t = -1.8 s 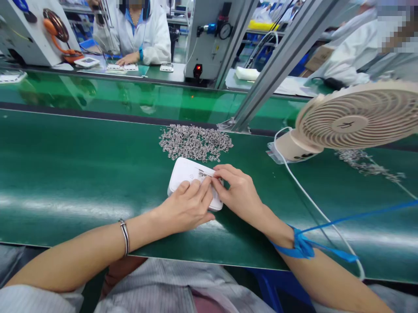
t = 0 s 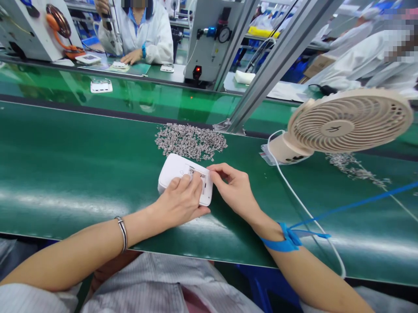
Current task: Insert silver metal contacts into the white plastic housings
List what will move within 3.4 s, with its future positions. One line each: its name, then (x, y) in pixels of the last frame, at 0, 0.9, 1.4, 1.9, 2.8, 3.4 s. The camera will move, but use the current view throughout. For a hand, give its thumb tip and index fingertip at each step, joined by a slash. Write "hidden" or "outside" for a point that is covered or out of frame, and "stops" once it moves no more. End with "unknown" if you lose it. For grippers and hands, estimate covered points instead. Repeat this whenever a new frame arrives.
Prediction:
white plastic housing: (185, 180) (180, 176) (179, 179) (177, 182) (182, 187) (180, 185)
left hand: (208, 206)/(201, 177) (210, 203)/(197, 178) (197, 176)/(194, 172) (195, 176)/(194, 171) (191, 174)/(187, 170) (189, 169)/(190, 159)
right hand: (211, 172)/(207, 173) (209, 176)/(206, 179) (209, 175)/(205, 179) (207, 178)/(203, 182) (199, 185)/(192, 179) (199, 182)/(194, 180)

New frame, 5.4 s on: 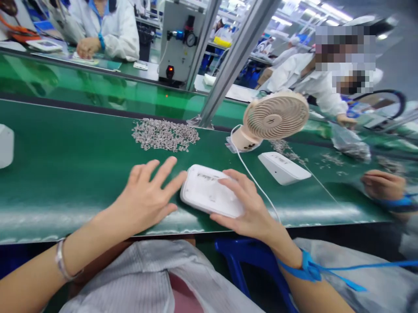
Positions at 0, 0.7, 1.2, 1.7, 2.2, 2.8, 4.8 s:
white plastic housing: (212, 191) (159, 172) (159, 187) (158, 191) (158, 192) (156, 191) (42, 158)
white plastic housing: (284, 168) (284, 168) (284, 168) (284, 168) (284, 168) (284, 168) (274, 174)
right hand: (211, 214)/(217, 182) (184, 148)/(182, 150) (179, 159)/(174, 159) (171, 176)/(169, 181) (173, 177)/(171, 183) (176, 185)/(167, 184) (268, 180)/(283, 172)

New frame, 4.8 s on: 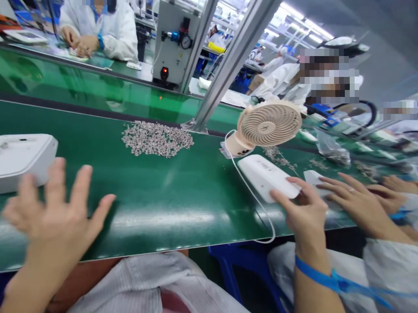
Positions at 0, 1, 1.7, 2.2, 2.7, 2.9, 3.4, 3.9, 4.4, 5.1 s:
white plastic housing: (268, 178) (140, 196) (133, 196) (129, 196) (127, 197) (127, 197) (127, 197) (125, 196) (124, 195) (128, 197)
left hand: (118, 202)/(104, 170) (168, 209)/(160, 192) (162, 202)/(158, 203) (157, 203)/(156, 201) (155, 205)/(156, 202) (157, 207)/(159, 203) (160, 207)/(160, 204) (159, 209)/(159, 207) (160, 204)/(154, 200) (167, 205)/(157, 197)
right hand: (263, 186)/(277, 177) (187, 156)/(186, 157) (159, 200)/(153, 199) (158, 202)/(151, 203) (156, 203)/(151, 204) (157, 202)/(155, 204) (158, 203)/(159, 202) (162, 205)/(162, 208) (162, 199)/(159, 206) (154, 181)/(151, 186)

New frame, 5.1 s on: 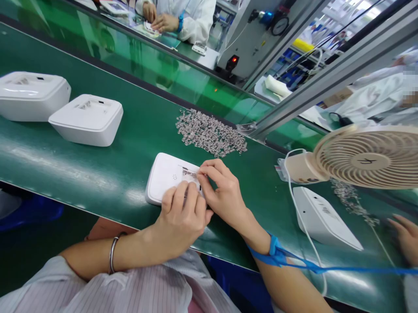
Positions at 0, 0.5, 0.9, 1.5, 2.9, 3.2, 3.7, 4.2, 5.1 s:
white plastic housing: (325, 218) (325, 218) (325, 218) (325, 218) (334, 226) (248, 200) (198, 200) (186, 206) (188, 174)
left hand: (210, 204)/(200, 192) (209, 204)/(199, 190) (207, 201)/(200, 189) (190, 209)/(195, 190) (166, 133)/(161, 118) (197, 159)/(202, 142) (204, 173)/(201, 157) (189, 196)/(197, 183) (186, 192)/(195, 188)
right hand: (202, 174)/(196, 178) (207, 180)/(197, 180) (203, 185)/(193, 183) (198, 176)/(196, 174) (316, 224)/(337, 221) (240, 218)/(268, 193) (224, 213)/(231, 190) (225, 152)/(220, 148) (230, 158)/(233, 153)

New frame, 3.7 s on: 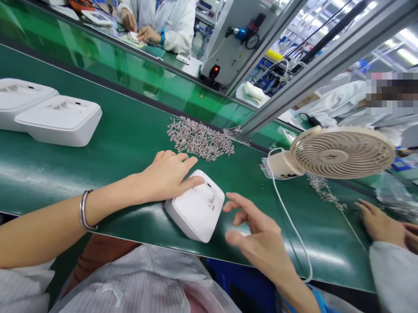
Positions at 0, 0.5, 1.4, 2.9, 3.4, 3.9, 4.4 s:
white plastic housing: (196, 206) (185, 211) (185, 180) (185, 176) (186, 175) (134, 148) (65, 130)
left hand: (199, 179)/(195, 164) (188, 203)/(194, 189) (185, 199)/(192, 194) (198, 199)/(202, 183) (197, 198)/(202, 182) (156, 157)/(151, 148) (130, 127)/(120, 121)
right hand: (221, 216)/(226, 192) (216, 157)/(211, 153) (222, 163)/(223, 158) (209, 180)/(200, 178) (205, 173)/(207, 176) (205, 171)/(203, 170) (205, 182)/(207, 173)

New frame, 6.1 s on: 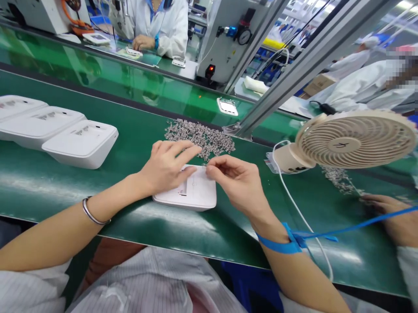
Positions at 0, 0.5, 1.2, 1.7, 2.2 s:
white plastic housing: (186, 188) (205, 174) (202, 179) stops
left hand: (193, 168)/(198, 156) (194, 184)/(204, 171) (205, 202)/(205, 185) (215, 205)/(215, 183) (216, 201)/(216, 183)
right hand: (207, 168)/(207, 172) (224, 166)/(225, 167) (220, 173)/(215, 179) (224, 179)/(216, 177) (222, 184)/(213, 179)

